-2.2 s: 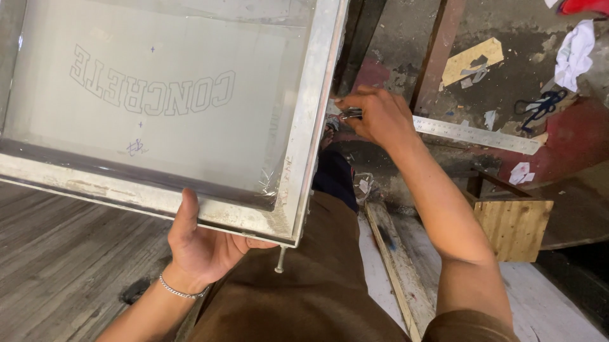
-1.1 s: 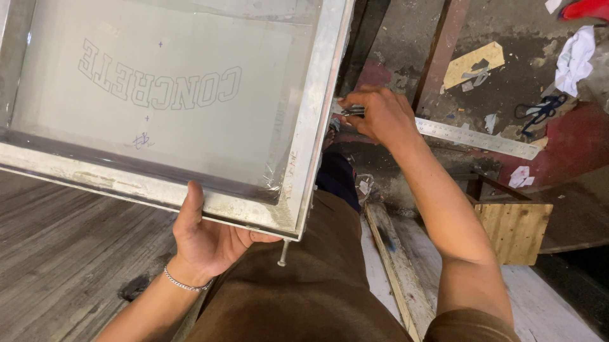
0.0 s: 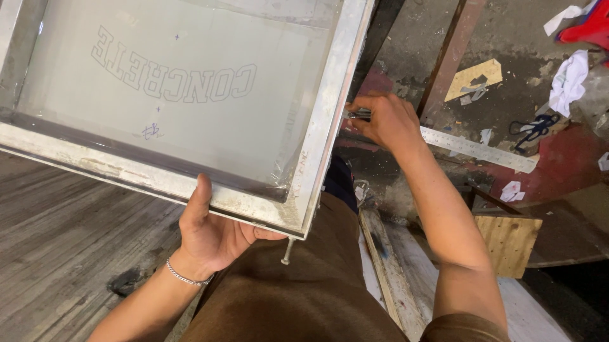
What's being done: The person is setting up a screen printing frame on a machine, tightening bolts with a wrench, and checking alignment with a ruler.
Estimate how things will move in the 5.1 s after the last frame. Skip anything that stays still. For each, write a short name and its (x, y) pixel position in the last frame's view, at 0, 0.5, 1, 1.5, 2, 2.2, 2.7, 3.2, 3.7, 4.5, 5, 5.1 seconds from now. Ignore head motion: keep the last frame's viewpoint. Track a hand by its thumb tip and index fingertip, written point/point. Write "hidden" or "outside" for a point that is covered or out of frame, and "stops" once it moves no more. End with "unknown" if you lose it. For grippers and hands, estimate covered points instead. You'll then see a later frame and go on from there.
aluminium screen printing frame: (183, 54) (182, 54) (182, 53) (182, 52) (181, 49) (181, 50) (181, 50) (180, 49) (181, 49) (180, 50) (184, 20) (191, 7)
steel ruler: (439, 139) (438, 139) (438, 138) (439, 137) (437, 136) (436, 136) (436, 137) (436, 135) (435, 134) (435, 135) (445, 147) (430, 170)
left hand: (197, 172)/(266, 165) (196, 173)/(265, 164) (195, 172)/(265, 164) (195, 174)/(263, 167) (194, 172)/(262, 167) (193, 172)/(263, 166) (193, 171)/(262, 166) (191, 172)/(261, 167) (192, 171)/(262, 169) (191, 172)/(261, 167) (206, 172)/(267, 162) (217, 173)/(269, 160)
right hand: (355, 124)/(352, 115) (356, 124)/(352, 116) (354, 123)/(351, 114) (355, 124)/(352, 115) (353, 124)/(351, 113) (353, 124)/(351, 113) (352, 123)/(350, 111) (352, 123)/(351, 112) (352, 123)/(350, 112) (352, 123)/(351, 112) (357, 131)/(356, 109) (373, 143)/(381, 116)

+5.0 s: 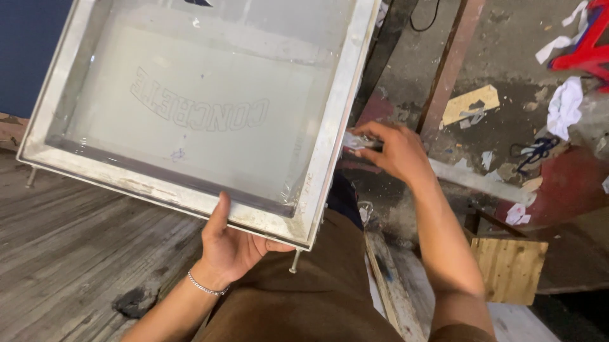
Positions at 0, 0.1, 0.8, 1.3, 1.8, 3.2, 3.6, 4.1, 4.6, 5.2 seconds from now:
aluminium screen printing frame: (207, 62) (213, 51) (216, 51) (226, 55) (237, 40) (223, 52) (223, 52) (223, 52) (189, 21) (229, 6)
steel ruler: (440, 169) (427, 191) (375, 187) (343, 193) (329, 176) (341, 202) (354, 118) outside outside outside
small metal wrench: hidden hidden hidden hidden hidden (356, 222) (400, 233) outside outside outside
left hand: (222, 191)/(276, 183) (231, 192)/(277, 181) (270, 197)/(302, 200) (299, 204)/(310, 224) (290, 200)/(300, 206) (339, 265)/(334, 271) (374, 236)/(397, 225) (210, 128)/(216, 93) (61, 100)/(85, 87) (99, 79)/(114, 70)
right hand: (358, 154)/(356, 135) (373, 166)/(380, 141) (361, 166)/(361, 153) (347, 163)/(357, 146) (330, 154)/(341, 142) (331, 206)/(353, 193) (409, 239)/(400, 241) outside outside outside

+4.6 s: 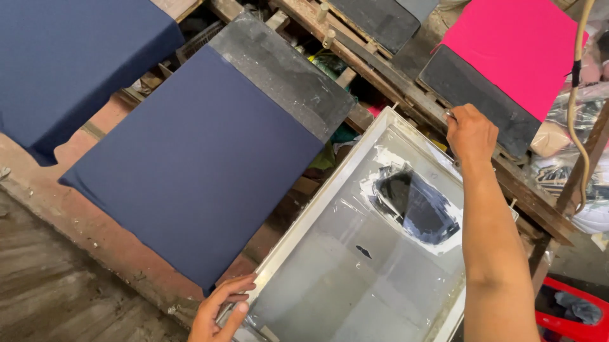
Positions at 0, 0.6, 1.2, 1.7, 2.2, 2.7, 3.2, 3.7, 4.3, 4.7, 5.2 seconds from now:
aluminium screen printing frame: (366, 261) (385, 251) (373, 264) stops
steel ruler: (390, 78) (396, 71) (462, 84) stops
small metal wrench: (450, 116) (442, 116) (544, 229) (484, 314) (481, 166) (476, 165) (460, 165) (460, 165) (459, 166) (484, 166) (468, 175)
left hand: (244, 297)/(255, 276) (266, 269)/(274, 258) (297, 236)/(285, 216) (311, 237)/(299, 226) stops
right hand: (450, 116)/(453, 118) (451, 121)/(445, 118) (530, 223)/(528, 229) (482, 298)/(478, 303) (476, 166)/(475, 167) (465, 166)/(473, 165) (467, 172)/(464, 162) (468, 169)/(465, 162) (468, 172)/(462, 178) (486, 166)/(483, 166) (464, 176)/(464, 177)

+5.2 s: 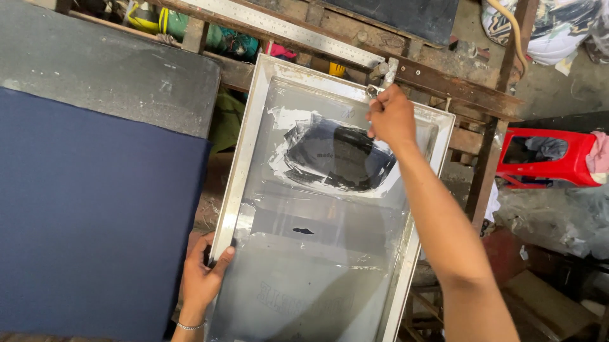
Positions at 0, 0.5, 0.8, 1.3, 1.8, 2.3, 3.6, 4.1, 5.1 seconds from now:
small metal wrench: (380, 101) (394, 84) (385, 90) (389, 102) (384, 87) (374, 101) (388, 96) (384, 100) (399, 108)
right hand: (376, 103)/(376, 105) (395, 78)/(394, 83) (386, 88)/(388, 90) (391, 100)/(387, 96) (388, 82)/(390, 86) (374, 107)/(375, 103) (388, 94)/(383, 91) (380, 96)/(379, 98) (399, 106)/(396, 102)

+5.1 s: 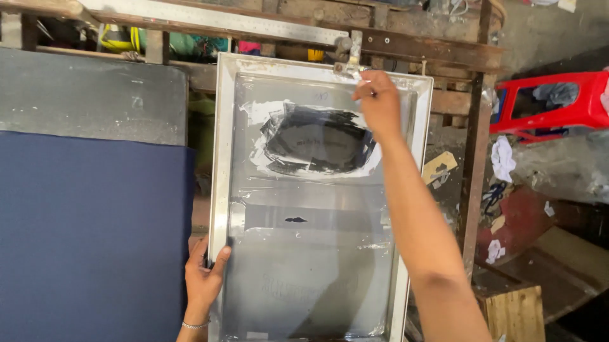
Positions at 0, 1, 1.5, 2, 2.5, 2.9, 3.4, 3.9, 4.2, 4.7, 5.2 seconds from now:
aluminium screen printing frame: (314, 217) (316, 223) (317, 226) (315, 211) (312, 200) (308, 186) (249, 161) (249, 161) (249, 161) (249, 161) hidden
small metal wrench: (364, 84) (381, 74) (377, 77) (395, 53) (403, 57) (403, 57) hidden hidden hidden hidden hidden
left hand: (227, 247)/(220, 232) (227, 248)/(219, 232) (227, 248)/(219, 232) (227, 248)/(219, 232) (231, 250)/(217, 238) (228, 258)/(218, 245) (280, 287)/(266, 280) outside outside outside (601, 2)/(593, 18)
right hand: (366, 82)/(363, 78) (382, 74)/(381, 73) (381, 72)/(387, 80) (399, 57)/(402, 57) (422, 129)/(429, 115) (410, 294)/(413, 280) (428, 301)/(417, 280) outside/(556, 341) (587, 313)/(571, 302) (566, 252)/(548, 254) outside

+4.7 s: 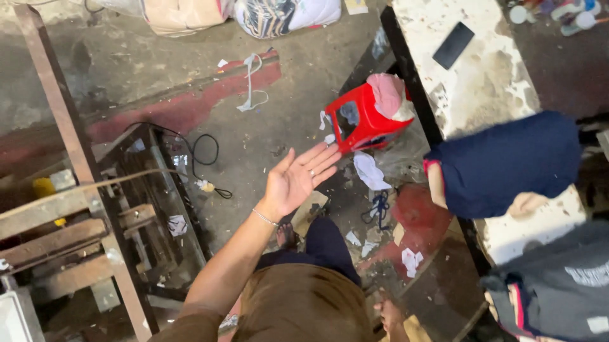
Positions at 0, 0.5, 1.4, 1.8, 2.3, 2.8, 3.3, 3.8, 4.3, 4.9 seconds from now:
left hand: (295, 153)/(327, 150) (264, 74)/(272, 85) outside outside outside outside outside outside outside (314, 1)/(314, 1)
right hand: (384, 297)/(371, 305) (364, 86)/(361, 97) (495, 16)/(528, 13) outside outside outside outside outside outside outside

